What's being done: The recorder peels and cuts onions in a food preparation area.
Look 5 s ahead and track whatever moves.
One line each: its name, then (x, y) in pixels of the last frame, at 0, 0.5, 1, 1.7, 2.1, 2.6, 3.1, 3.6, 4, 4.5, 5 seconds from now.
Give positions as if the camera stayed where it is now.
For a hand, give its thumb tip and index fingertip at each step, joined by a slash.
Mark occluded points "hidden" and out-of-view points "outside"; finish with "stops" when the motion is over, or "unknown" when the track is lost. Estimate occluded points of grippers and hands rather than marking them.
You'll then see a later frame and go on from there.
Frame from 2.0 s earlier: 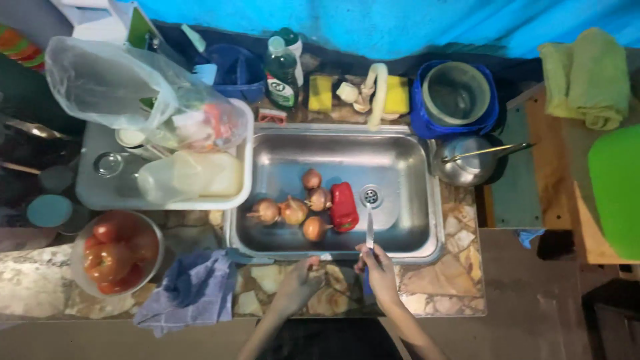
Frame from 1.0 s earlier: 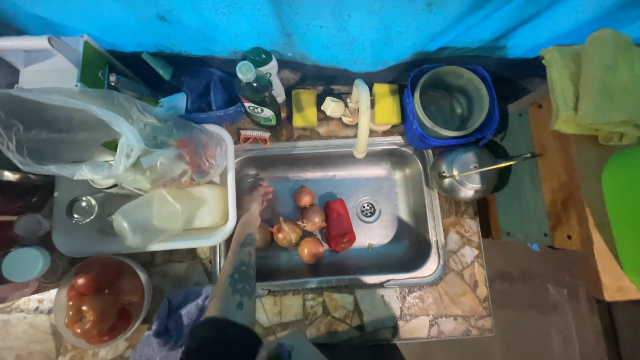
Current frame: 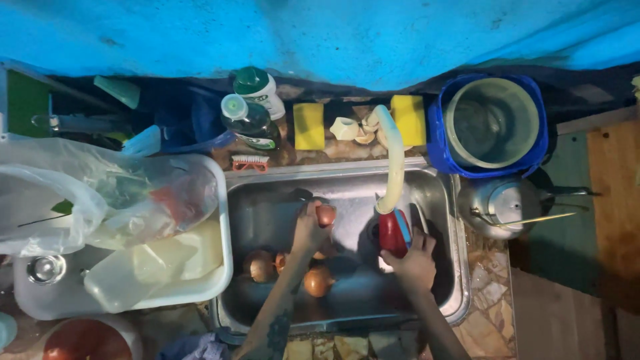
blue-handled knife: (402, 226) (335, 224) (336, 232) hidden hidden (334, 228) (331, 225) (329, 221) (326, 222) (322, 218) (329, 223)
small onion / onion half: (324, 214) (322, 221) (319, 224) (319, 221) (320, 222) (311, 222) (320, 210) (314, 220) stops
left hand: (331, 225)/(319, 202) (328, 229)/(317, 210) (325, 230)/(317, 215) (323, 230)/(314, 213) (328, 231)/(315, 212) (323, 230)/(302, 211) (326, 217)/(313, 201) (319, 229)/(311, 208) (317, 228)/(307, 209) stops
right hand: (382, 256)/(415, 232) (341, 242)/(344, 233) (337, 240)/(344, 243) (336, 235)/(341, 235) (338, 235)/(342, 234) (339, 238)/(345, 239) (359, 235)/(366, 225) (335, 234)/(342, 231) (331, 235)/(339, 233) (325, 227)/(333, 228) (331, 233)/(337, 232)

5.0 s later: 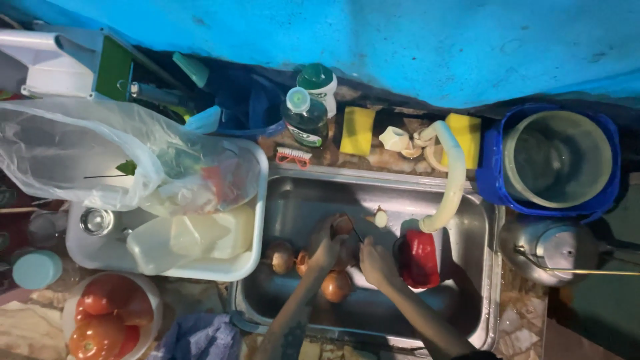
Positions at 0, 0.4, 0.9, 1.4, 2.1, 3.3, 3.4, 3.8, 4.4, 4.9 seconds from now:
blue-handled knife: (357, 233) (360, 237) (378, 238) (362, 236) hidden (420, 255) (398, 263) (379, 308) (366, 323) (393, 315)
small onion / onion half: (341, 227) (338, 225) (352, 224) (350, 222) (349, 221) (342, 241) (346, 262) (349, 313) (339, 349) (345, 344)
left hand: (346, 236)/(336, 215) (346, 234)/(335, 216) (359, 238)/(351, 215) (354, 235)/(346, 215) (356, 231)/(355, 214) (342, 254)/(336, 225) (344, 279)/(345, 243) (342, 328)/(346, 287) outside/(338, 322) outside/(349, 325)
right hand: (358, 244)/(364, 243) (366, 253)/(371, 248) (381, 254)/(389, 252) (360, 244)/(369, 245) (360, 232)/(360, 227) (408, 267)/(410, 253) (392, 279)/(388, 268) (373, 330)/(372, 329) (364, 347)/(372, 342) (376, 339)/(373, 343)

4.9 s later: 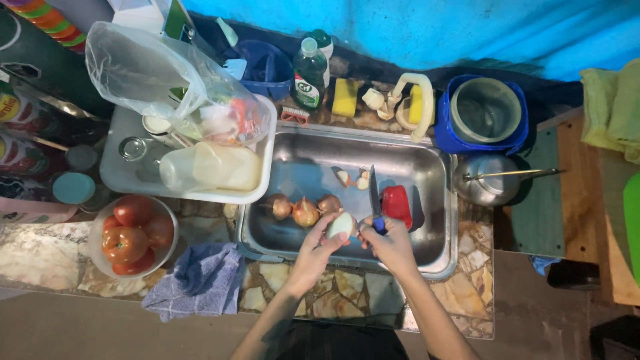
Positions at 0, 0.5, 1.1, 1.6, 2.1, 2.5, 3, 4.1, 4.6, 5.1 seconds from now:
blue-handled knife: (376, 207) (365, 213) (390, 219) (369, 227) (375, 242) (380, 242) (395, 229) (405, 221) (382, 223) (396, 216)
small onion / onion half: (340, 226) (343, 230) (312, 213) (333, 227) (346, 226) (350, 233) (354, 243) (342, 245) (344, 229) (384, 225)
left hand: (344, 235)/(343, 216) (353, 246)/(347, 217) (308, 219)/(319, 201) (335, 226)/(339, 222) (357, 223)/(345, 226) (355, 232)/(352, 231) (356, 247)/(357, 238) (345, 259)/(348, 233) (344, 226)/(344, 223) (378, 217)/(372, 224)
right hand: (363, 227)/(361, 231) (354, 227)/(358, 233) (378, 226)/(377, 227) (359, 241)/(362, 231) (367, 240)/(371, 228) (371, 241)/(375, 235) (378, 244)/(377, 246) (387, 225)/(385, 226) (382, 240)/(385, 227) (383, 232)/(388, 218)

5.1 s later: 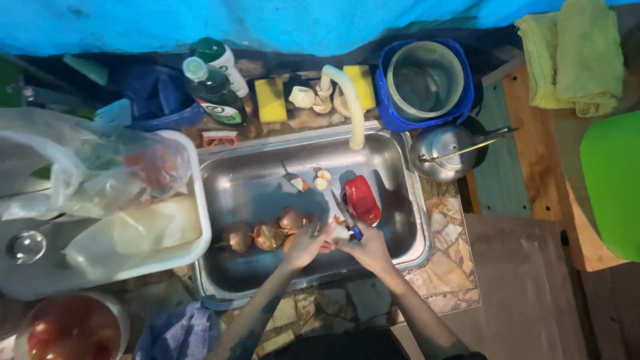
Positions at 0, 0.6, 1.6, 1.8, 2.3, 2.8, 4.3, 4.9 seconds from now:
blue-handled knife: (348, 220) (452, 250) (351, 223) (335, 226) (326, 253) (310, 258) (302, 239) (309, 236)
small onion / onion half: (338, 233) (429, 258) (423, 278) stops
onion half: (298, 184) (301, 183) (316, 233) (315, 242) (306, 254) (304, 260) (293, 256) (296, 252)
left hand: (330, 225)/(329, 229) (309, 187)/(294, 164) (320, 240)/(313, 226) (319, 254)/(308, 238) (307, 274)/(296, 255) (305, 283)/(293, 261) (295, 279)/(282, 258) (284, 276)/(283, 244)
right hand: (338, 243)/(341, 224) (431, 265)/(434, 251) (341, 234)/(339, 223) (327, 241)/(326, 234) (317, 259)/(317, 249) (311, 268)/(316, 259) (300, 260)/(305, 250) (306, 259)/(308, 257)

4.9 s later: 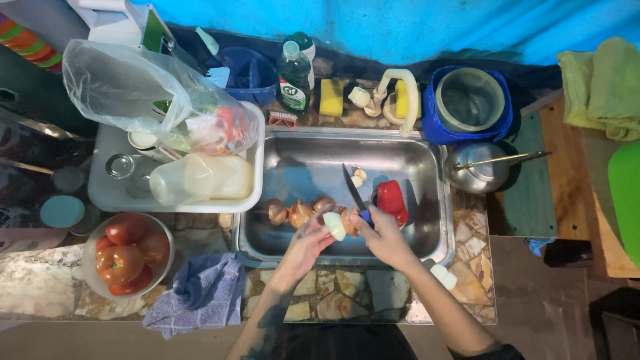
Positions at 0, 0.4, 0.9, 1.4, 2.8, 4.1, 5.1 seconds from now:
blue-handled knife: (358, 199) (382, 189) (401, 186) (354, 201) (364, 219) (462, 238) (440, 243)
onion half: (334, 225) (326, 231) (325, 227) (330, 229) (341, 227) (434, 238) (455, 272)
left hand: (330, 230)/(331, 207) (331, 245)/(335, 212) (331, 242)/(327, 218) (333, 241)/(331, 219) (344, 244)/(343, 223) (398, 226)/(405, 231) (335, 211)/(336, 185)
right hand: (353, 218)/(353, 218) (374, 207)/(373, 213) (389, 189)/(383, 193) (347, 216)/(343, 209) (367, 234)/(371, 234) (440, 253)/(441, 231) (435, 247)/(435, 234)

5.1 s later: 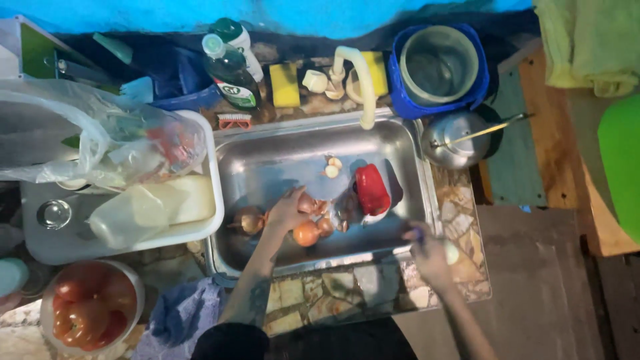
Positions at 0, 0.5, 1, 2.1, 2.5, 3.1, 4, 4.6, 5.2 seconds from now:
blue-handled knife: (417, 234) (325, 209) (303, 198) hidden hidden (302, 199) (302, 173) (308, 164) (329, 167)
brown onion: (304, 203) (294, 191) (289, 191) (288, 188) (288, 185) (288, 187) (292, 194) (298, 194) (319, 189)
left hand: (305, 212)/(302, 183) (295, 202)/(299, 179) (297, 201)/(283, 182) (295, 194)/(270, 174) (293, 195)/(271, 172) (290, 202)/(282, 190) (284, 183)/(291, 181) (301, 203)/(282, 165) (314, 211)/(305, 165)
right hand: (412, 239)/(411, 224) (325, 217)/(329, 213) (305, 205)/(312, 207) (300, 191)/(308, 200) (315, 207)/(319, 202) (311, 211)/(313, 207) (295, 191)/(301, 182) (299, 181)/(303, 182) (311, 193)/(322, 180)

